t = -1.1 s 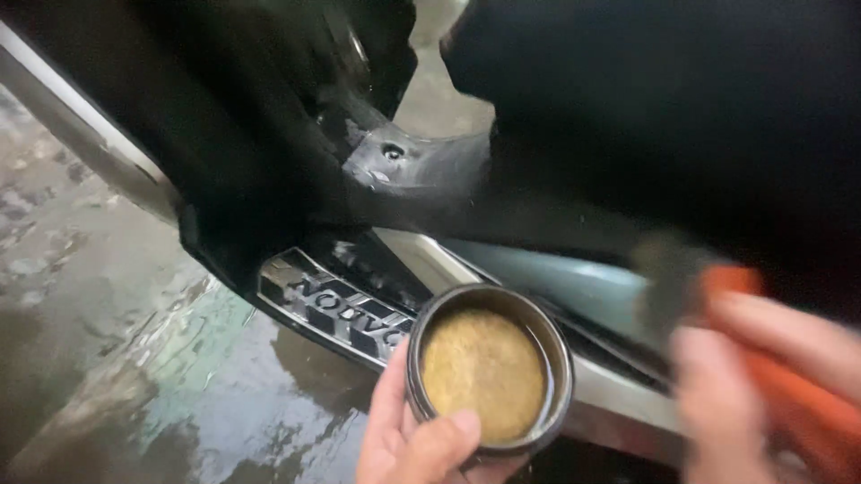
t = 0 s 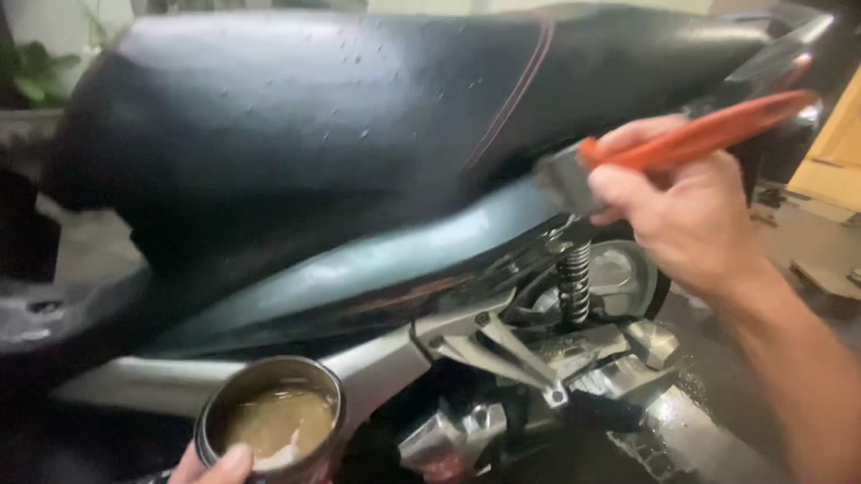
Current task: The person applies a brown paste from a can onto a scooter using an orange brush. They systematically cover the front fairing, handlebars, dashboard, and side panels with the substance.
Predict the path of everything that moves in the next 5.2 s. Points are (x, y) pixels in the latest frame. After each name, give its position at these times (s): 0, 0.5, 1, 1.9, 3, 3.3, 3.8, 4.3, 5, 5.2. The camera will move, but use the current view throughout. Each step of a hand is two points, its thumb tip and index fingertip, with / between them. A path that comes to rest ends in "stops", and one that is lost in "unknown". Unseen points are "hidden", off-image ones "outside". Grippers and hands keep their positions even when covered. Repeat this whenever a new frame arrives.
orange-handled brush: (666, 145) (707, 87) (484, 136) (117, 298) (104, 298) (84, 338) (227, 311) outside (383, 438) outside
right hand: (615, 156)/(614, 138) (625, 137)/(612, 125) (440, 193)/(432, 179) (72, 323)/(52, 303) (79, 313)/(45, 305) (66, 366)/(24, 352) (182, 323)/(147, 316) (284, 450)/(266, 430) (364, 420)/(344, 413) (292, 477)/(292, 457)

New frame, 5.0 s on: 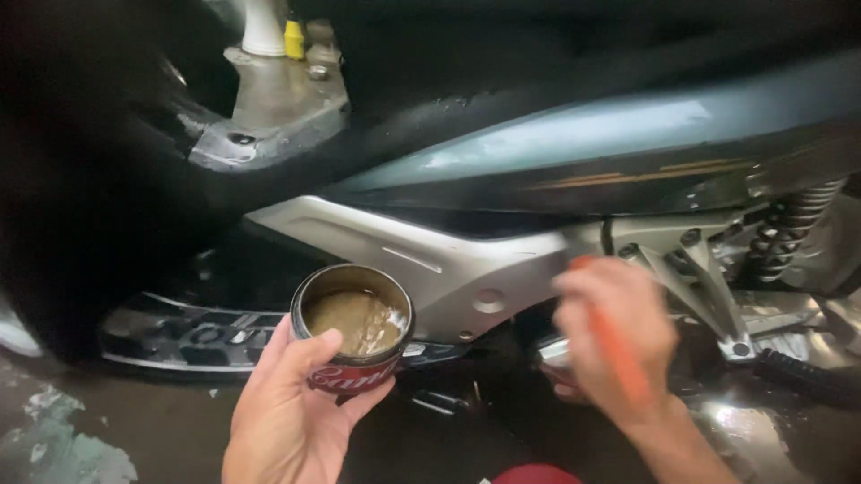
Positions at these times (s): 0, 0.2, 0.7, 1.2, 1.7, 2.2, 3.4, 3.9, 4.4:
red can of brown paste: (352, 327) (340, 332) (257, 348) (171, 363) (262, 353) (456, 334) (564, 333) (639, 292) (766, 224)
orange-handled brush: (601, 320) (488, 371) (399, 373) (314, 283) (532, 321) (651, 324) outside outside outside
left hand: (339, 340)/(315, 307) (331, 345)/(316, 310) (240, 369)/(209, 342) (146, 380)/(144, 342) (233, 370)/(232, 325) (445, 344)/(434, 307) (549, 341)/(552, 300) unknown
right hand: (578, 300)/(564, 288) (487, 336)/(483, 321) (407, 378)/(391, 350) (309, 277)/(296, 263) (493, 288)/(489, 277) (637, 302)/(627, 293) outside outside outside

